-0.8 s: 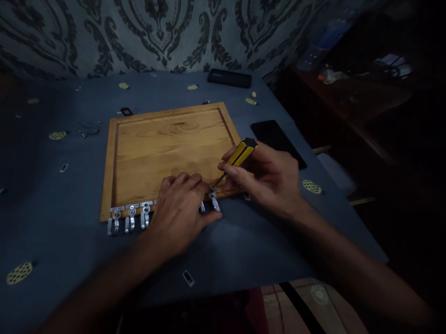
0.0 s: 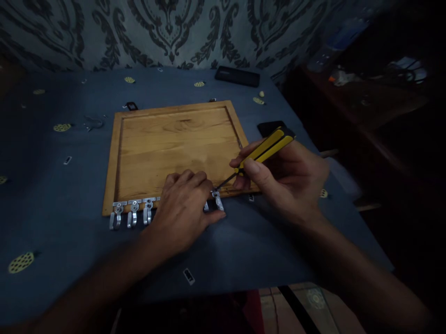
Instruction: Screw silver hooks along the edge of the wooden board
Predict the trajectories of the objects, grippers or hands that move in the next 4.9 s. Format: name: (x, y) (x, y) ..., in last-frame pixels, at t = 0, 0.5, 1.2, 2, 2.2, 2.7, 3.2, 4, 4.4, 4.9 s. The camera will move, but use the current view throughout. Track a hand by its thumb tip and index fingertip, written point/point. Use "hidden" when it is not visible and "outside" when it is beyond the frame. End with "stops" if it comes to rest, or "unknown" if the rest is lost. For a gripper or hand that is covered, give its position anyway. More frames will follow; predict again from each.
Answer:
yellow and black screwdriver: (258, 157) (254, 164) (249, 165) (248, 162) (251, 164) (262, 157) (255, 161) (286, 147) (261, 159) (257, 164)
right hand: (236, 164)/(237, 160) (223, 175)/(239, 169) (225, 177)/(234, 172) (232, 173)/(231, 164) (230, 174)/(239, 170) (238, 164)/(252, 162) (228, 174)/(244, 169) (264, 146)/(268, 157) (236, 165)/(252, 169) (227, 178)/(246, 170)

